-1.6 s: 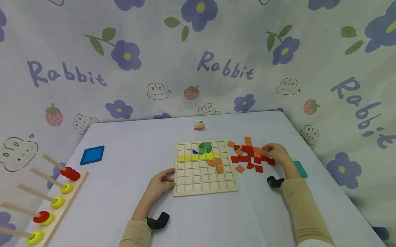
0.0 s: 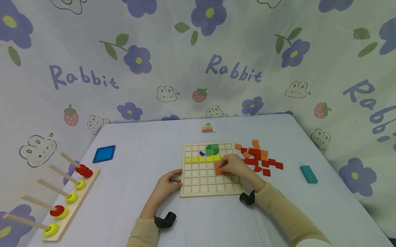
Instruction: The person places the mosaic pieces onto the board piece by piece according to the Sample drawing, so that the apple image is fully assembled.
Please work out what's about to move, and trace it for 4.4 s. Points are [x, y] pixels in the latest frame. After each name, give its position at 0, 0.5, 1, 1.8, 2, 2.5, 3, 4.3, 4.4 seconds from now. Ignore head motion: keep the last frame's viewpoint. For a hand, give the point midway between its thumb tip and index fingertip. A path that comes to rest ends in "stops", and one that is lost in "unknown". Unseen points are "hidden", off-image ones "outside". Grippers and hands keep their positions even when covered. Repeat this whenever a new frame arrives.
orange square tile: [256, 142] [256, 142] [256, 142] [255, 143] [255, 143] [250, 141] [221, 153] [210, 165] [210, 165]
left hand: [178, 179] [178, 178] [180, 181] [181, 184] [181, 185] stops
right hand: [215, 170] [215, 170] [238, 150] [255, 140] [253, 144] [248, 141] [218, 153] [206, 164] [207, 162]

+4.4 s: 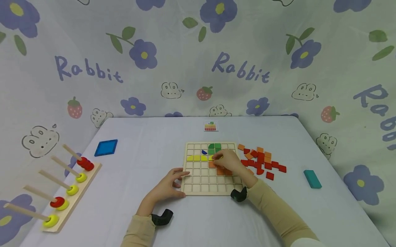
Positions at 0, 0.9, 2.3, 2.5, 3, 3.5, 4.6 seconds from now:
orange square tile: [268, 155] [268, 155] [251, 149] [232, 155] [212, 170] stops
right hand: [210, 161] [265, 144] [249, 149] [231, 154] [209, 170] [209, 172] [239, 145]

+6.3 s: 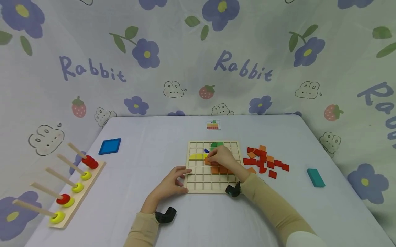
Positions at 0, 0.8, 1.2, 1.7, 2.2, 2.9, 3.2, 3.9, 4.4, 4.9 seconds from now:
orange square tile: [270, 158] [270, 158] [270, 158] [270, 158] [270, 158] [222, 154] [211, 163] [207, 170] stops
right hand: [204, 160] [219, 151] [253, 142] [270, 155] [267, 159] [218, 155] [205, 163] [203, 169] [226, 150] [258, 146]

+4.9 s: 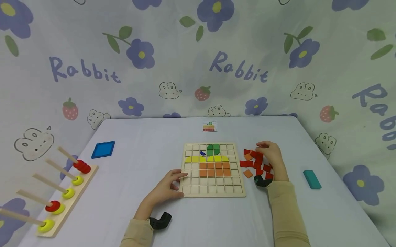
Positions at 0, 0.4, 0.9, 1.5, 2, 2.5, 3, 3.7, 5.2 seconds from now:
orange square tile: [259, 149] [259, 149] [255, 146] [219, 151] [198, 164] [194, 166] stops
right hand: [254, 147] [257, 149] [253, 145] [216, 150] [196, 163] [190, 165] [190, 166] [192, 166] [244, 157]

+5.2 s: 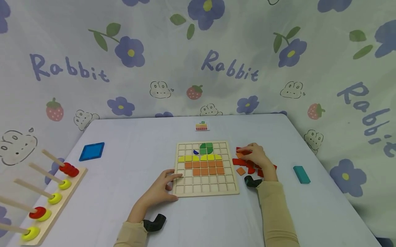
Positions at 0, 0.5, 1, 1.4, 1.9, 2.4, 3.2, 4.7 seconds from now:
orange square tile: [240, 155] [241, 155] [229, 151] [197, 163] [188, 172] stops
orange square tile: [241, 171] [241, 171] [241, 171] [241, 171] [241, 171] [241, 171] [241, 171] [225, 158]
left hand: [176, 189] [176, 189] [176, 189] [177, 188] [176, 187] [176, 188] [172, 178] [173, 187]
right hand: [237, 155] [237, 157] [224, 151] [192, 163] [184, 170] [183, 172] [232, 166] [221, 161]

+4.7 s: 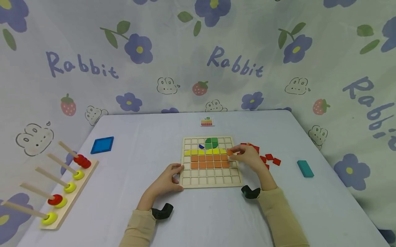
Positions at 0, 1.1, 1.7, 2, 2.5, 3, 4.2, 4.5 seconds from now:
orange square tile: [230, 152] [186, 158] stops
right hand: [226, 155] [182, 161] [182, 161] [182, 161] [182, 160] [210, 144] [244, 144] [242, 141]

